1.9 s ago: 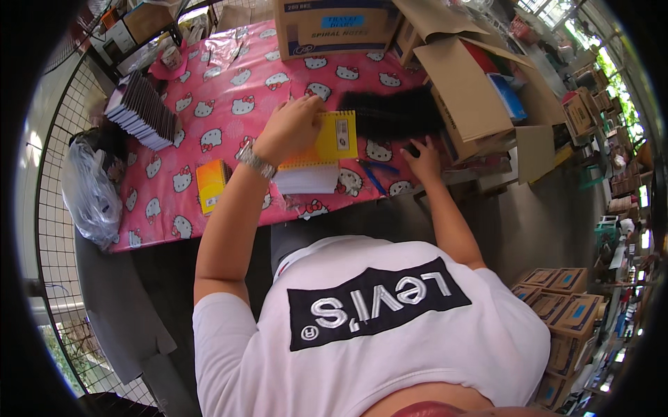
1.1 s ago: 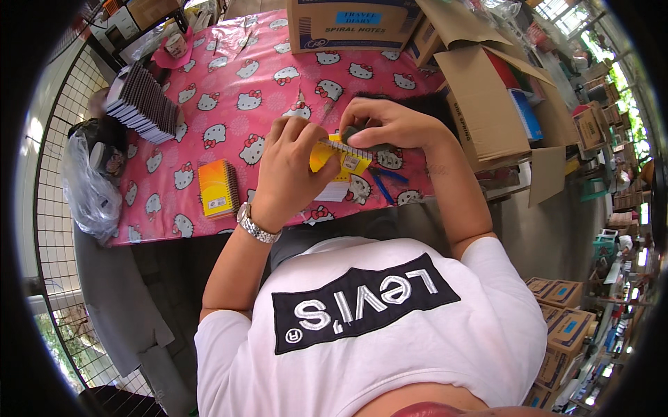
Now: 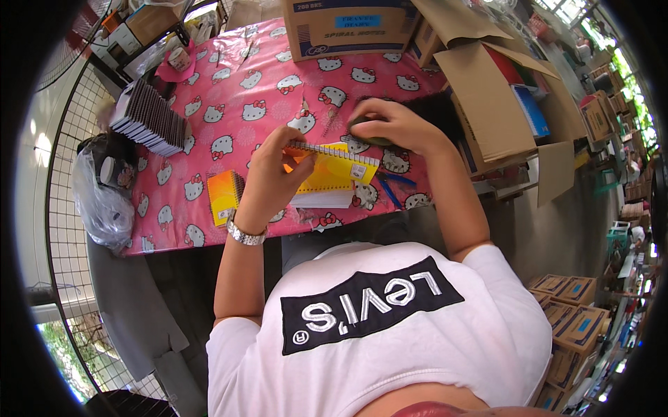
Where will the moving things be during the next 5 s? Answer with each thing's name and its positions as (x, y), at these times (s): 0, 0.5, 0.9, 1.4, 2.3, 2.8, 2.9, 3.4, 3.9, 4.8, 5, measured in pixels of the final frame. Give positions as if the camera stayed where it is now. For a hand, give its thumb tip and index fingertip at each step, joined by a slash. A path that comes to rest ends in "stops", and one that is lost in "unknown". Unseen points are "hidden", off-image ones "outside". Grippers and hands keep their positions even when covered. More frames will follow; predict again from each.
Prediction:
yellow-orange notebook: (332, 166) (331, 136) (329, 136) (325, 134) (224, 194) stops
yellow-orange notebook: (322, 185) (322, 185) (322, 185) (322, 185) (322, 185) (314, 163) (316, 162) (330, 157) (326, 132) (338, 163) (342, 165)
dark green rubber pad: (369, 130) (448, 177) stops
blue-handled pliers: (391, 186) (386, 184) (373, 174) (320, 173) (378, 190) stops
black spiral coil: (334, 151) (326, 121) (326, 121) (325, 122) (239, 192) stops
black spiral coil: hidden hidden hidden hidden hidden hidden (419, 105) (393, 133) (340, 187) (362, 188) (371, 169)
left hand: (306, 155)/(301, 140) (297, 147)/(296, 137) (299, 147)/(296, 137) (293, 154)/(293, 142) (215, 218)/(207, 214) (324, 197)/(331, 183) (322, 196)/(330, 184) (318, 178)/(330, 170) (301, 140)/(310, 126) (332, 158)/(335, 139) (334, 159)/(339, 145)
right hand: (359, 132)/(358, 128) (389, 192)/(402, 169) (371, 187)/(377, 152) (330, 193)/(321, 159) (392, 121)/(402, 114) (411, 103)/(410, 93) (419, 106)/(415, 95) (396, 138)/(383, 127) (342, 194)/(341, 177) (343, 192)/(363, 139) (358, 174)/(357, 135)

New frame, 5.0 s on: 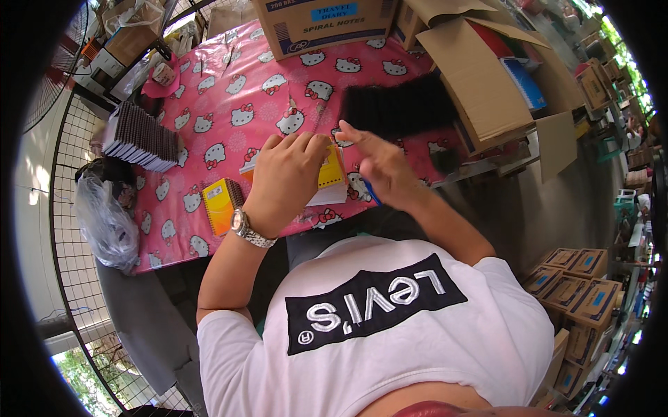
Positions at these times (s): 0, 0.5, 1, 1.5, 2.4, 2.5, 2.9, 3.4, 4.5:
yellow-orange notebook: (322, 164) (319, 165) (319, 156) (307, 162) (308, 167) (306, 168) (319, 164) (316, 162) (312, 139)
dark green rubber pad: (446, 160) (446, 160) (446, 160) (415, 133) (331, 131) (335, 135) (325, 132) (335, 120) (436, 160)
blue-handled pliers: (372, 190) (372, 190) (372, 190) (372, 190) (372, 190) (372, 190) (372, 190) (372, 190) (302, 175)
black spiral coil: (360, 162) (347, 146) (346, 155) (351, 156) (336, 153) (338, 156) (323, 152) (318, 149) (317, 126)
left hand: (322, 155)/(325, 140) (325, 158)/(327, 146) (327, 166)/(333, 149) (317, 162)/(316, 148) (287, 168)/(280, 153) (285, 167)/(277, 154) (298, 162)/(292, 151) (296, 158)/(285, 145) (280, 162)/(277, 148)
right hand: (347, 168)/(342, 128) (358, 147)/(342, 139) (362, 139)/(357, 130) (411, 147)/(411, 131) (363, 142)/(328, 137) (360, 140)/(327, 134) (351, 136)/(316, 130) (343, 133)/(337, 118) (317, 198)/(308, 155)

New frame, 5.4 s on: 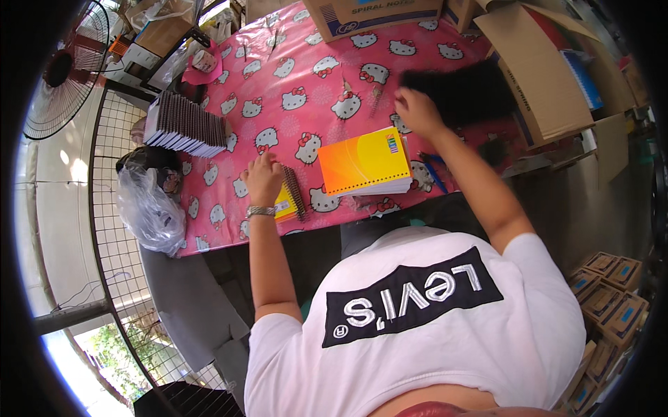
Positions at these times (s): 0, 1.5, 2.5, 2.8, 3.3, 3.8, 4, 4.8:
yellow-orange notebook: (363, 162) (370, 150) (374, 151) (370, 151) (368, 147) (365, 156) (367, 156) (362, 149)
dark green rubber pad: (493, 151) (493, 151) (493, 151) (493, 151) (489, 150) (428, 116) (415, 120) (383, 127)
black spiral coil: hidden (446, 131) (401, 150) (401, 155) (408, 161) (397, 156) (405, 158) (392, 142)
left hand: (274, 169)/(272, 161) (371, 180)/(376, 162) (374, 151)/(376, 139) (385, 163)/(392, 144) (383, 160)/(389, 148) (385, 159)/(374, 138) (385, 158)/(372, 136) (353, 148)/(341, 129)
right hand: (396, 108)/(398, 102) (447, 136)/(436, 127) (414, 153)/(401, 141) (414, 156)/(409, 131) (475, 146)/(488, 134) (420, 143)/(398, 131) (408, 139)/(393, 124) (386, 136)/(370, 122)

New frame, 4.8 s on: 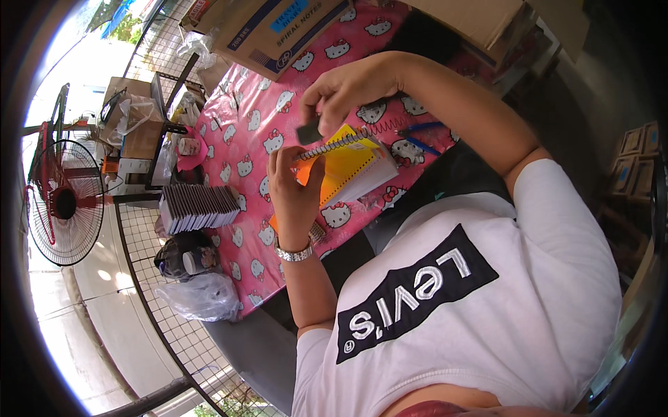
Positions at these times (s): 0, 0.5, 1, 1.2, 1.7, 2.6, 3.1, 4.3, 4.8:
yellow-orange notebook: (332, 156) (330, 150) (331, 130) (330, 135) (328, 132) (281, 214) stops
yellow-orange notebook: (344, 172) (344, 172) (344, 172) (344, 172) (344, 172) (344, 172) (338, 150) (345, 138) (342, 139)
dark green rubber pad: (311, 132) (377, 93) (461, 95) stops
blue-handled pliers: (417, 137) (417, 137) (415, 140) (405, 113) (335, 179) (417, 128) stops
black spiral coil: (353, 137) (325, 147) (315, 128) (318, 127) (317, 128) (296, 216) (296, 216) hidden hidden
black spiral coil: hidden hidden hidden hidden hidden hidden (362, 65) (388, 152) (388, 128)
left hand: (321, 159)/(302, 149) (307, 158)/(295, 152) (300, 161)/(295, 155) (304, 164)/(297, 156) (304, 173)/(296, 159) (292, 251)/(284, 251) (357, 184)/(349, 166) (338, 173)/(341, 161) (340, 171)/(340, 151)
right hand: (331, 136)/(318, 131) (386, 107)/(383, 93) (423, 150)/(414, 127) (404, 136)/(400, 102) (356, 201)/(332, 166) (359, 84)/(364, 76) (361, 66)/(358, 58) (385, 160)/(369, 147) (380, 144)/(363, 132)

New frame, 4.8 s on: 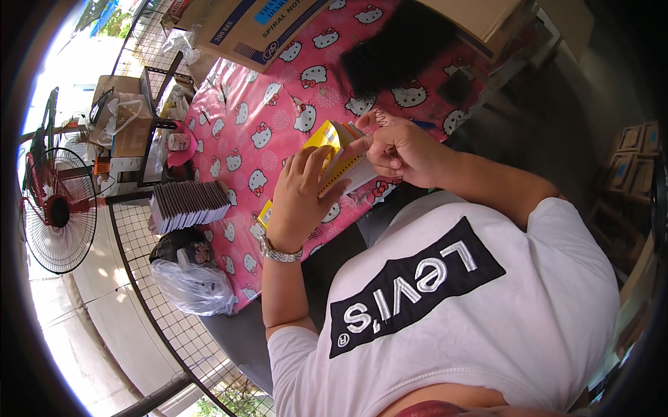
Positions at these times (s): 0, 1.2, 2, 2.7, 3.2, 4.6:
yellow-orange notebook: (322, 146) (327, 147) (318, 166) (318, 159) (315, 159) (312, 132)
dark green rubber pad: (456, 88) (456, 88) (335, 116) (320, 132) (296, 132) (450, 96)
blue-handled pliers: (421, 124) (421, 124) (421, 124) (421, 124) (421, 124) (318, 179)
black spiral coil: (376, 125) (364, 149) (346, 153) (342, 138) (331, 146) (302, 127)
left hand: (326, 170)/(326, 149) (330, 163)/(327, 146) (328, 160)/(312, 147) (301, 167)/(288, 158) (300, 168)/(286, 158) (289, 174)/(284, 165)
right hand: (366, 142)/(350, 129) (374, 107)/(365, 92) (353, 128)/(318, 135) (339, 133)/(308, 132) (318, 134)/(291, 142) (345, 198)/(312, 160)

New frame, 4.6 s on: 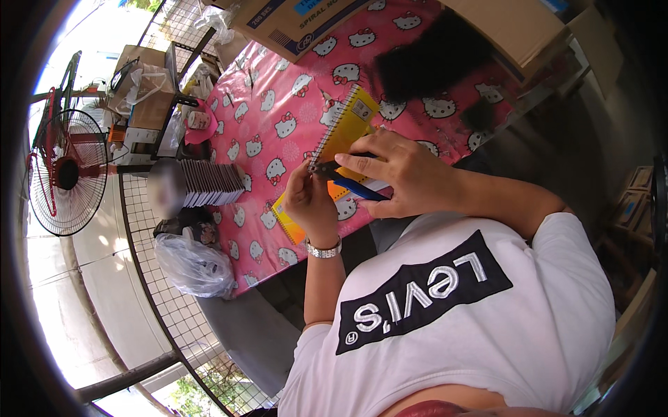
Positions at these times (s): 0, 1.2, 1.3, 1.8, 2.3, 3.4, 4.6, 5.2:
yellow-orange notebook: (347, 130) (293, 213) (292, 216) (289, 202) stops
yellow-orange notebook: (342, 186) (342, 186) (342, 186) (342, 186) (357, 152) (354, 149) (358, 152) (355, 145)
blue-handled pliers: (348, 178) (437, 155) stops
black spiral coil: (334, 124) (304, 210) (303, 212) hidden hidden hidden hidden hidden
black spiral coil: hidden hidden hidden (402, 53) (408, 97) (396, 126) (403, 141) (400, 156)
left hand: (315, 169)/(311, 158) (285, 207)/(272, 199) (284, 209)/(271, 201) (332, 181)/(320, 162) (364, 179)/(363, 164) (354, 177)/(361, 164) (362, 179)/(359, 161) (352, 171)/(356, 158)
right hand: (369, 200)/(343, 158) (394, 75)/(403, 68) (394, 72)/(403, 65) (404, 52)/(396, 44) (413, 96)/(398, 88) (397, 131)/(383, 124) (413, 158)/(403, 154) (400, 167)/(387, 149)

